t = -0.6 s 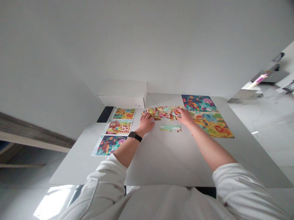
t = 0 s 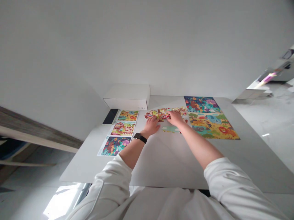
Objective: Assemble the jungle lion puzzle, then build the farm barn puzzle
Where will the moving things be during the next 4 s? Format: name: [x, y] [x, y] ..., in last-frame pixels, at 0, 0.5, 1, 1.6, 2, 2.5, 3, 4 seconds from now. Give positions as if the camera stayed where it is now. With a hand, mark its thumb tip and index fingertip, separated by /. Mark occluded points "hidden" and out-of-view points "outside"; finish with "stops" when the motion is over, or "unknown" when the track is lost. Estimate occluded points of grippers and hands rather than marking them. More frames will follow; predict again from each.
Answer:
red and white puzzle piece: hidden hidden hidden hidden hidden [146, 114] [148, 112] [153, 119]
left hand: [158, 125]/[160, 117] [163, 125]/[165, 118] [149, 123]/[150, 118] [146, 122]/[147, 119] [146, 118]/[148, 114] [146, 117]/[146, 113] [153, 114]/[149, 110] [155, 119]/[152, 120]
right hand: [168, 118]/[166, 112] [182, 119]/[181, 113] [177, 119]/[176, 114] [176, 118]/[173, 113] [163, 122]/[161, 119] [166, 121]/[164, 119] [167, 120]/[164, 116] [168, 123]/[167, 124]

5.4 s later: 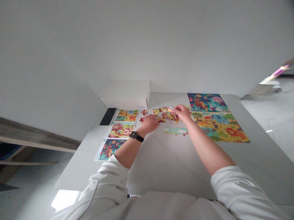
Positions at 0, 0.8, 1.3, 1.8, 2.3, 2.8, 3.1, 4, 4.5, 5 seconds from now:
left hand: [158, 123]/[161, 121] [148, 122]/[151, 118] [157, 120]/[160, 116] [162, 121]/[163, 116] [158, 123]/[160, 121] [162, 117]/[165, 112] [160, 116]/[159, 117] [165, 114]/[169, 113] [168, 121]/[172, 117] [163, 121]/[164, 119]
right hand: [172, 109]/[175, 109] [167, 113]/[165, 111] [171, 117]/[170, 115] [170, 119]/[169, 115] [171, 119]/[170, 115] [172, 119]/[169, 116] [173, 120]/[171, 116] [182, 120]/[179, 116] [178, 121]/[177, 117] [175, 122]/[175, 116]

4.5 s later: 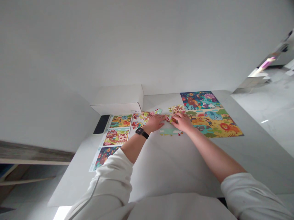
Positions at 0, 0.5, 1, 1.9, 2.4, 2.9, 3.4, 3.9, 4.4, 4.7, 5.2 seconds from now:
left hand: [163, 123]/[166, 119] [158, 123]/[159, 121] [162, 122]/[164, 113] [169, 122]/[169, 120] [157, 122]/[158, 121] [167, 125]/[170, 123] [164, 121]/[164, 115] [162, 124]/[162, 119] [161, 124]/[161, 119] [165, 125]/[166, 119] [163, 123]/[163, 118]
right hand: [173, 122]/[172, 117] [170, 123]/[169, 117] [175, 118]/[175, 112] [177, 120]/[173, 119] [173, 119]/[171, 118] [184, 105]/[183, 109] [173, 113]/[172, 111] [179, 116]/[179, 113] [177, 109]/[178, 110] [177, 114]/[176, 112] [177, 116]/[175, 113]

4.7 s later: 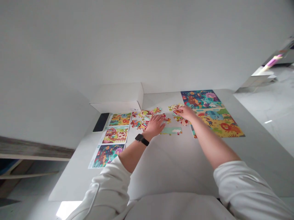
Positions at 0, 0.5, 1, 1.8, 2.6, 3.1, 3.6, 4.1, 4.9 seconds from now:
pink and green puzzle piece: hidden hidden hidden [186, 111] [193, 108] [192, 111] [188, 111] [188, 110] [175, 125]
yellow-green puzzle piece: hidden hidden hidden hidden hidden hidden hidden [174, 116] [171, 129]
left hand: [164, 124]/[165, 118] [162, 122]/[163, 117] [162, 120]/[162, 113] [175, 114]/[176, 109] [170, 118]/[172, 114] [166, 120]/[167, 116] [176, 120]/[174, 115] [174, 119]/[174, 118] [171, 128]/[166, 129]
right hand: [177, 113]/[176, 111] [177, 115]/[175, 112] [177, 107]/[178, 108] [185, 110]/[189, 110] [193, 107]/[196, 109] [193, 109]/[196, 111] [189, 110]/[191, 111] [189, 110]/[191, 110] [172, 127]/[175, 126]

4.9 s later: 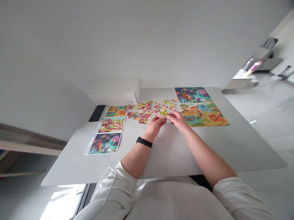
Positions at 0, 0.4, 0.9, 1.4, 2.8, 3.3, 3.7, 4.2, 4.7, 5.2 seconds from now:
pink and green puzzle piece: [169, 114] [175, 116] [172, 116] [171, 120] [175, 125] [175, 125] [176, 125] [175, 125] stops
yellow-green puzzle piece: [165, 118] [169, 119] [166, 118] [168, 119] [171, 126] stops
left hand: [165, 117]/[160, 118] [168, 118]/[165, 118] [167, 117]/[163, 119] [168, 116]/[164, 119] [169, 129]/[170, 124] [169, 129]/[170, 123] [168, 129]/[170, 123] [167, 129]/[169, 125] [167, 127]/[169, 125] [148, 108]/[147, 109]
right hand: [166, 116]/[169, 116] [174, 114]/[175, 115] [172, 117]/[173, 113] [172, 123]/[169, 117] [176, 128]/[173, 126] [175, 127]/[172, 125] [176, 127]/[173, 125] [175, 127]/[173, 125] [174, 127]/[172, 126] [187, 114]/[185, 110]

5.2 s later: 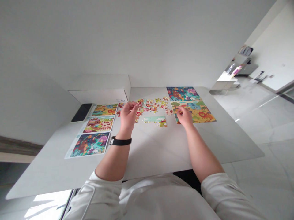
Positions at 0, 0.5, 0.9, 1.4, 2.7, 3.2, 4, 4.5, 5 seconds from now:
cream, red and yellow puzzle piece: hidden hidden hidden hidden [159, 105] [165, 102] [155, 121] [154, 121] [159, 120]
left hand: [139, 105]/[138, 106] [136, 111]/[136, 118] [138, 111]/[138, 116] [139, 113]/[139, 115] [140, 113]/[140, 114] [142, 114]/[140, 111] [154, 123]/[150, 124] stops
right hand: [178, 112]/[176, 108] [169, 116]/[167, 114] [169, 117]/[166, 115] [166, 114]/[164, 111] [155, 110]/[157, 105] [164, 104]/[168, 101] [160, 116]/[158, 115] [156, 120]/[157, 120] [161, 119]/[163, 116]

